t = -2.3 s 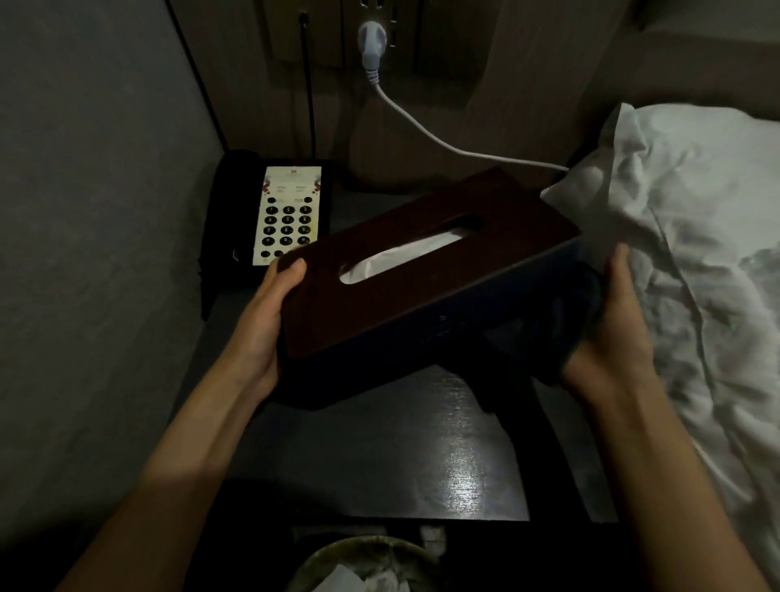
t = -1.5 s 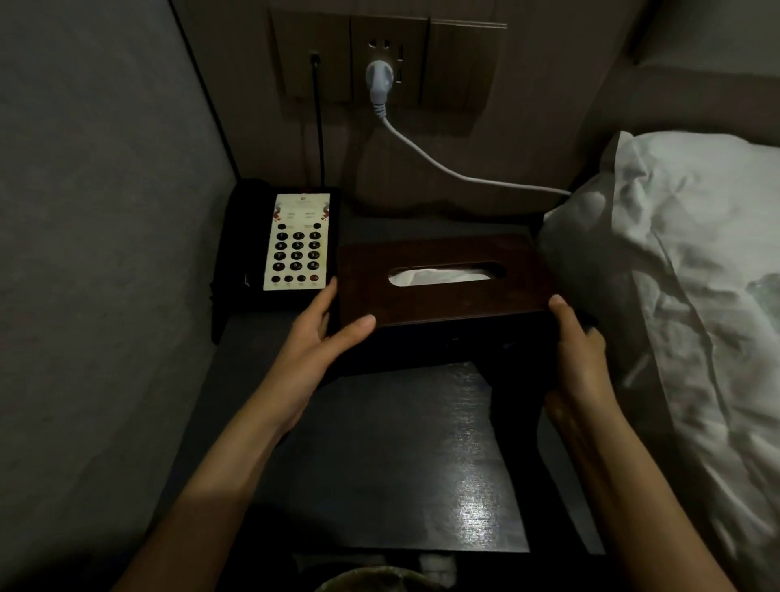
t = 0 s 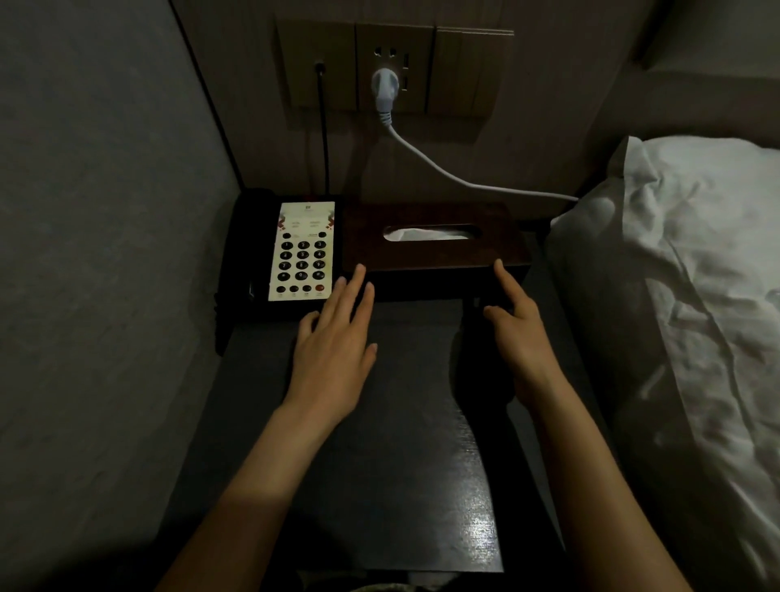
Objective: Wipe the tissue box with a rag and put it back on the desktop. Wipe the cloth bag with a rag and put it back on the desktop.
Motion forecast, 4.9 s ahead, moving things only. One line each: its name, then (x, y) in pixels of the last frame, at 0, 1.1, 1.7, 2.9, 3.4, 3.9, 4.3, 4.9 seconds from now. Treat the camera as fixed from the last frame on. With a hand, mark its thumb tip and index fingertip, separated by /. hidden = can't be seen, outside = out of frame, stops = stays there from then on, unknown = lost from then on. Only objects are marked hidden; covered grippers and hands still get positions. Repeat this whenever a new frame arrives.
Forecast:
black and purple rag: (483, 348) (483, 344) (482, 393) (566, 505) (597, 519) (589, 514) (486, 457) (446, 400)
beige drawstring cloth bag: hidden hidden hidden outside outside hidden (486, 330) (410, 349)
left hand: (375, 340)/(369, 276) (371, 326)/(360, 263) (494, 379)/(469, 332) (576, 473)/(590, 418) (597, 495)/(620, 435) (589, 478)/(590, 375) (452, 334)/(518, 343) (383, 329)/(421, 328)
right hand: (487, 307)/(498, 259) (478, 305)/(489, 256) (492, 341)/(474, 312) outside unknown

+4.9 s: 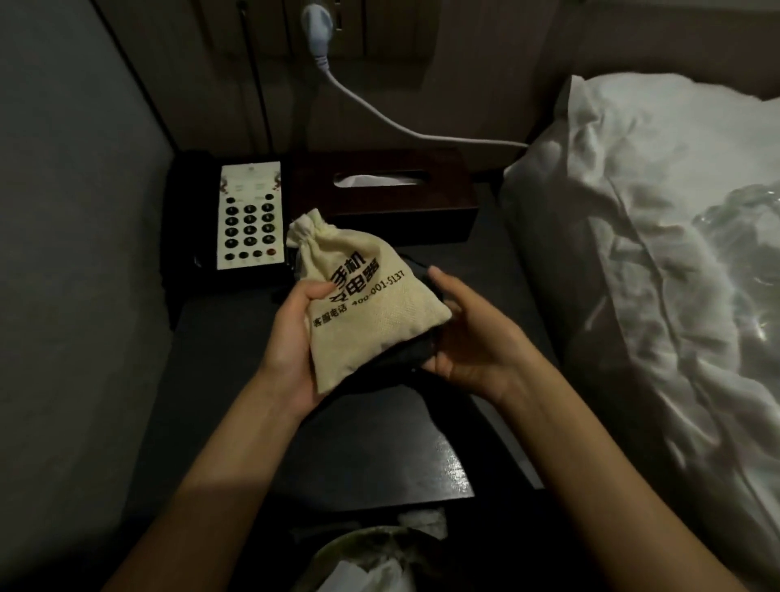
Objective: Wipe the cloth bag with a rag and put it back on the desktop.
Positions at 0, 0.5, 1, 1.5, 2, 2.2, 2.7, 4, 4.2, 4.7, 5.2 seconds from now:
black and purple rag: (402, 348) (496, 237) (331, 332) (478, 264) (451, 277) (422, 293) (392, 344) (412, 311) (417, 309) (423, 302) (392, 370)
beige drawstring cloth bag: (363, 303) (377, 314) (351, 276) (337, 292) (398, 314) (371, 316) (332, 262) (318, 119) (318, 118) (310, 118) (310, 118)
left hand: (334, 285)/(370, 279) (360, 291)/(389, 281) (286, 298)/(335, 298) (329, 267)/(336, 253) (377, 279)/(398, 276) (355, 262)/(374, 245) (298, 214)/(315, 197) (323, 148)/(319, 116) (326, 142)/(321, 109) (383, 209)/(365, 187) (381, 372)/(373, 324)
right hand: (422, 278)/(392, 292) (468, 249)/(475, 224) (338, 374)/(323, 348) (510, 253)/(475, 242) (430, 274)/(416, 259) (403, 287)/(391, 253) (400, 303)/(385, 309) (424, 275)/(406, 274) (429, 274)/(412, 271) (431, 272)/(411, 269) (419, 332)/(426, 309)

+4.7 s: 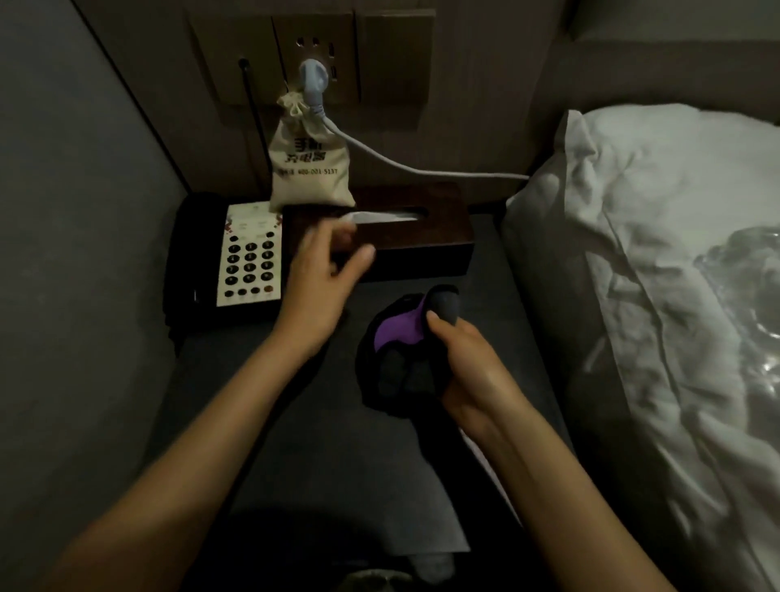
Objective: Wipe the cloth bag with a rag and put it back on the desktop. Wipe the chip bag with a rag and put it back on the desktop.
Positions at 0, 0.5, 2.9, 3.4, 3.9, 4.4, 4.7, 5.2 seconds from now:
black and purple rag: (408, 344) (377, 412) (364, 590) (367, 429) (481, 302) (387, 306) (365, 321) (294, 381)
pink chip bag: hidden hidden (333, 411) (312, 329) (345, 362) (352, 383) (346, 392) (318, 312)
left hand: (371, 250)/(356, 227) (368, 413)/(361, 363) (298, 357)/(356, 359) (288, 312)/(304, 296) (326, 330)/(342, 318) (357, 337)/(367, 324) (338, 318)/(366, 319) (275, 295)/(308, 294)
right hand: (419, 312)/(399, 308) (407, 372)/(416, 348) (411, 507)/(376, 389) (380, 401)/(406, 368) (471, 295)/(466, 285) (389, 351)/(383, 305) (374, 375)/(361, 335) (313, 448)/(300, 412)

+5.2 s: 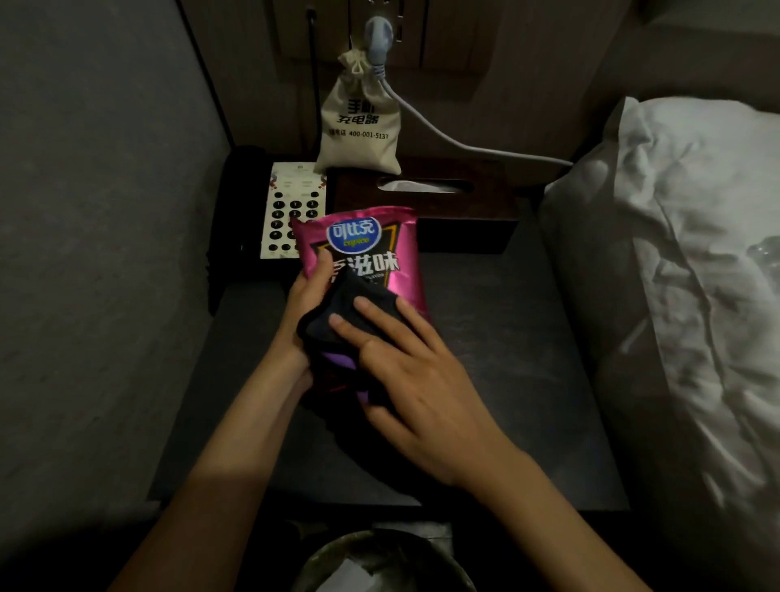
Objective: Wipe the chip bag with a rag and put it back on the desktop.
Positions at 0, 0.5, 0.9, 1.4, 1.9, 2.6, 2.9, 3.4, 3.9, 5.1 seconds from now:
black and purple rag: (344, 332) (461, 264) (507, 289) (479, 307) (452, 326) (453, 326) (464, 313) (472, 306) (477, 305) (443, 410)
pink chip bag: (366, 271) (399, 319) (424, 306) (387, 284) (368, 229) (404, 237) (428, 174) (446, 117) (443, 114) (446, 138)
left hand: (329, 249)/(355, 253) (385, 269)/(404, 264) (385, 265)/(404, 257) (340, 249)/(365, 245) (304, 240)/(322, 236) (417, 280)/(394, 238) (428, 212)/(396, 168) (429, 134)/(417, 93) (427, 132)/(399, 99) (404, 383)/(396, 343)
right hand: (365, 394)/(351, 361) (441, 295)/(449, 269) (462, 286)/(464, 286) (427, 310)/(389, 332) (462, 295)/(430, 297) (413, 319)/(414, 294) (447, 306)/(444, 299) (455, 296)/(449, 294) (452, 294)/(449, 293) (450, 360)/(463, 333)

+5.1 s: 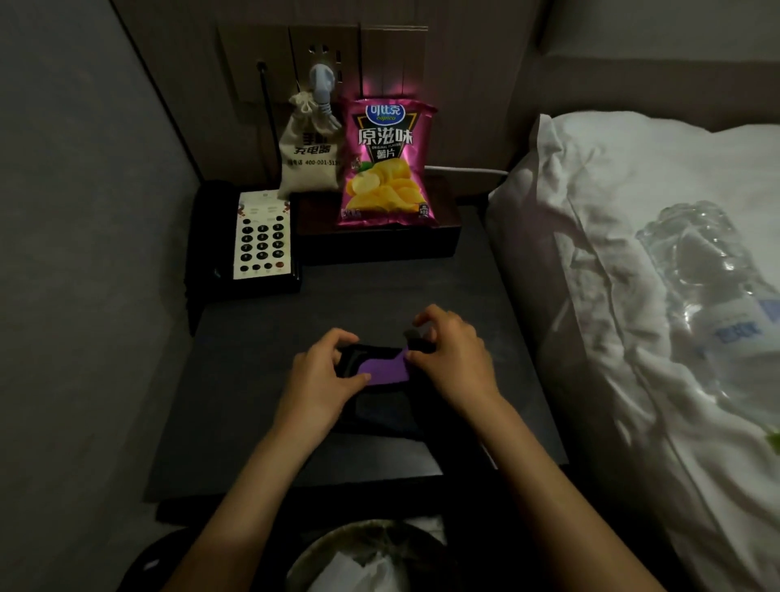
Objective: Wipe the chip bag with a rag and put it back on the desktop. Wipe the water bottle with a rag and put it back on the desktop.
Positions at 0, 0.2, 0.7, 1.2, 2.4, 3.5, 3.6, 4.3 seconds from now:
black and purple rag: (384, 381) (387, 404) (397, 550) (397, 550) (366, 353) (462, 309) (457, 306) (466, 311)
clear water bottle with green cap: (719, 305) (719, 305) (697, 266) (534, 291) (329, 300) (413, 364) (413, 371) (432, 338)
left hand: (369, 375)/(360, 341) (365, 393)/(350, 339) (527, 428)/(532, 370) (448, 381)/(476, 274) (343, 325)/(320, 298) (420, 370)/(432, 358) (422, 369)/(459, 388) (416, 358)/(458, 377)
right hand: (408, 351)/(418, 327) (430, 363)/(432, 338) (710, 313)/(756, 254) (529, 337)/(550, 227) (388, 354)/(399, 350) (445, 271)/(419, 275) (453, 277)/(405, 275) (480, 259)/(423, 267)

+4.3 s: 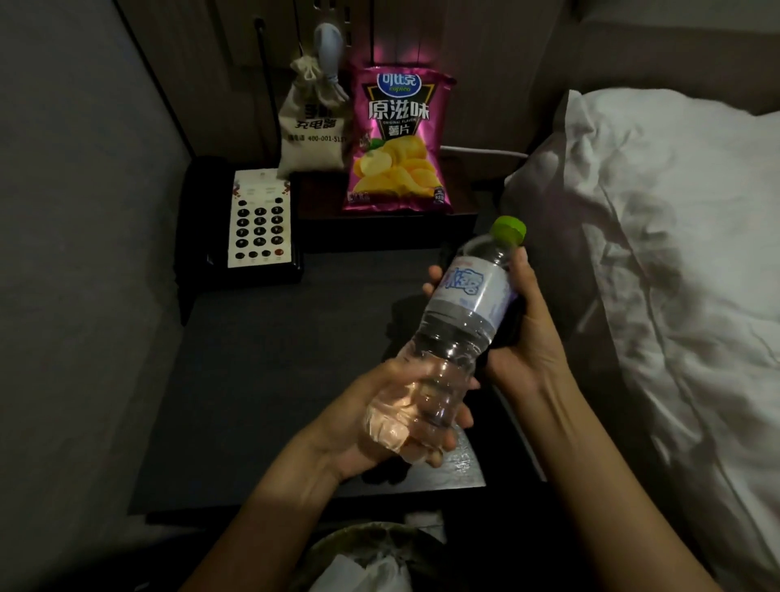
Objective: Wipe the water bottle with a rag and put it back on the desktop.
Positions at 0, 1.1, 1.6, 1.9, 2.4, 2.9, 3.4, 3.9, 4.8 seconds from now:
black and purple rag: (506, 320) (445, 322) (379, 349) (378, 434) (404, 370) (404, 370) (404, 370) (438, 382) (433, 367)
clear water bottle with green cap: (448, 339) (406, 316) (326, 333) (292, 320) (282, 318) (380, 331) (475, 275) (554, 240) (503, 114)
left hand: (439, 368)/(480, 387) (378, 300)/(361, 276) (323, 291)/(335, 261) (286, 274)/(299, 250) (270, 264)/(284, 250) (395, 307)/(378, 264) (419, 330)/(382, 259) (432, 391)/(443, 344) (440, 378)/(448, 341)
right hand: (517, 257)/(442, 261) (383, 342)/(389, 296) (331, 360)/(318, 359) (328, 346)/(313, 386) (403, 308)/(398, 328) (368, 370)/(373, 325) (457, 299)/(453, 272) (501, 269)/(566, 241) (467, 150)/(510, 135)

